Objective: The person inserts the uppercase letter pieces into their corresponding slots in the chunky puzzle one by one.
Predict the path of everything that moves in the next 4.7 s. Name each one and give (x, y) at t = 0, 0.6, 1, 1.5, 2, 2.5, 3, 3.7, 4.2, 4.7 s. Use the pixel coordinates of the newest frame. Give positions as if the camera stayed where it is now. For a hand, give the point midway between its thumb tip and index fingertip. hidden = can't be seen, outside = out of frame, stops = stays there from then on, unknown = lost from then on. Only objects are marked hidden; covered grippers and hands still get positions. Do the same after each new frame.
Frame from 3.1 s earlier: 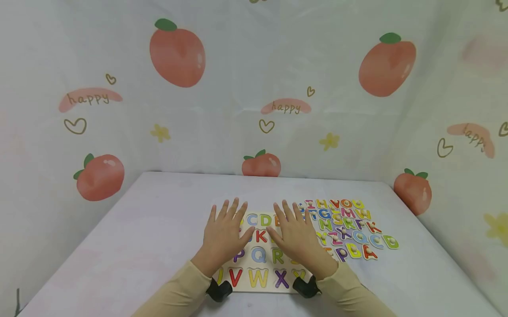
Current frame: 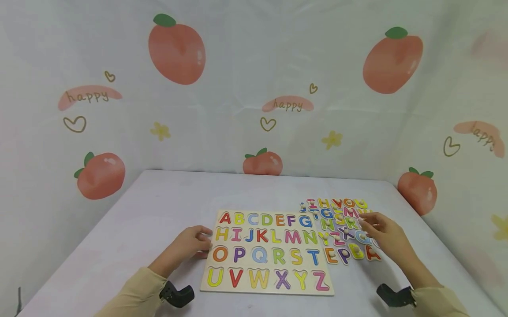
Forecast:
red letter A piece: (372, 254) (372, 254) (372, 254) (372, 253) (371, 253) (369, 247) (335, 221) (267, 202) (235, 207) (225, 217)
right hand: (359, 221) (369, 238) (369, 249) (368, 254) (370, 255) (369, 248) (334, 225) (265, 204) (231, 208) (221, 216)

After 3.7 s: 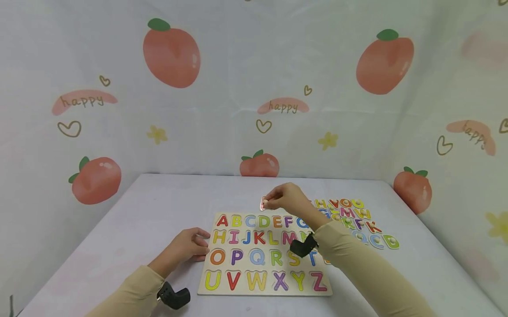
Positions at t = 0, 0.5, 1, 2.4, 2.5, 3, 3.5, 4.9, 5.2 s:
red letter A piece: (264, 203) (232, 209) (222, 219) stops
right hand: (262, 206) (228, 210) (218, 218) (218, 223) (218, 222) (219, 223) (219, 222) (315, 202) (334, 208)

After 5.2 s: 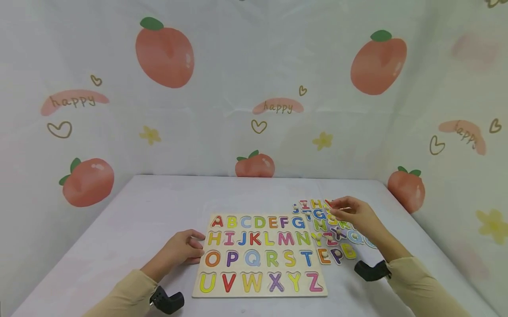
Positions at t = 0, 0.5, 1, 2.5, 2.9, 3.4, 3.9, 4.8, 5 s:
yellow letter B piece: (349, 251) (349, 251) (349, 251) (315, 210) (282, 206) (249, 213) (232, 221) stops
right hand: (329, 209) (345, 235) (347, 248) (312, 216) (278, 208) (245, 214) (230, 220) (227, 223) (227, 223)

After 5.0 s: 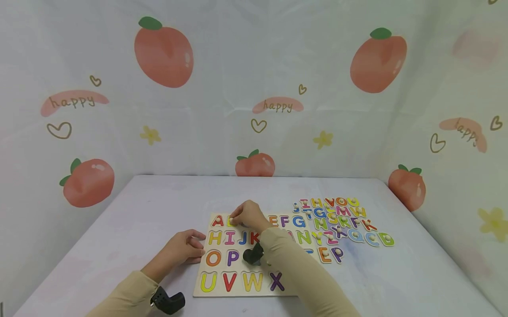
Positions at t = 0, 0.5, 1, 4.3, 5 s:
light blue letter C piece: (372, 239) (372, 239) (372, 239) hidden (326, 215)

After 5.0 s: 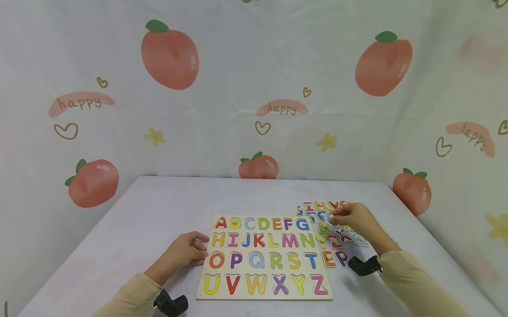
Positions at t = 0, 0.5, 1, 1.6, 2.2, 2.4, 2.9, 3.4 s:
light blue letter C piece: (331, 217) (288, 209) (258, 212) (250, 222) stops
right hand: (330, 220) (285, 212) (254, 213) (247, 222) (246, 224) (246, 225) (245, 224) (268, 209)

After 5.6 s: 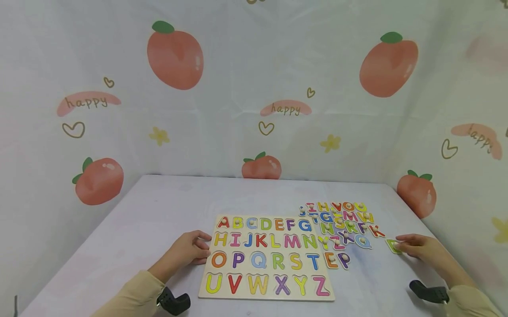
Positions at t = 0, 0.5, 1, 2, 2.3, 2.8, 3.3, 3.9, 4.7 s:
green letter D piece: (395, 247) (394, 246) (388, 240) (305, 213) (284, 215) (267, 221) stops
right hand: (395, 244) (393, 246) (388, 240) (304, 215) (283, 218) (265, 222) (262, 225) (263, 225) (300, 211)

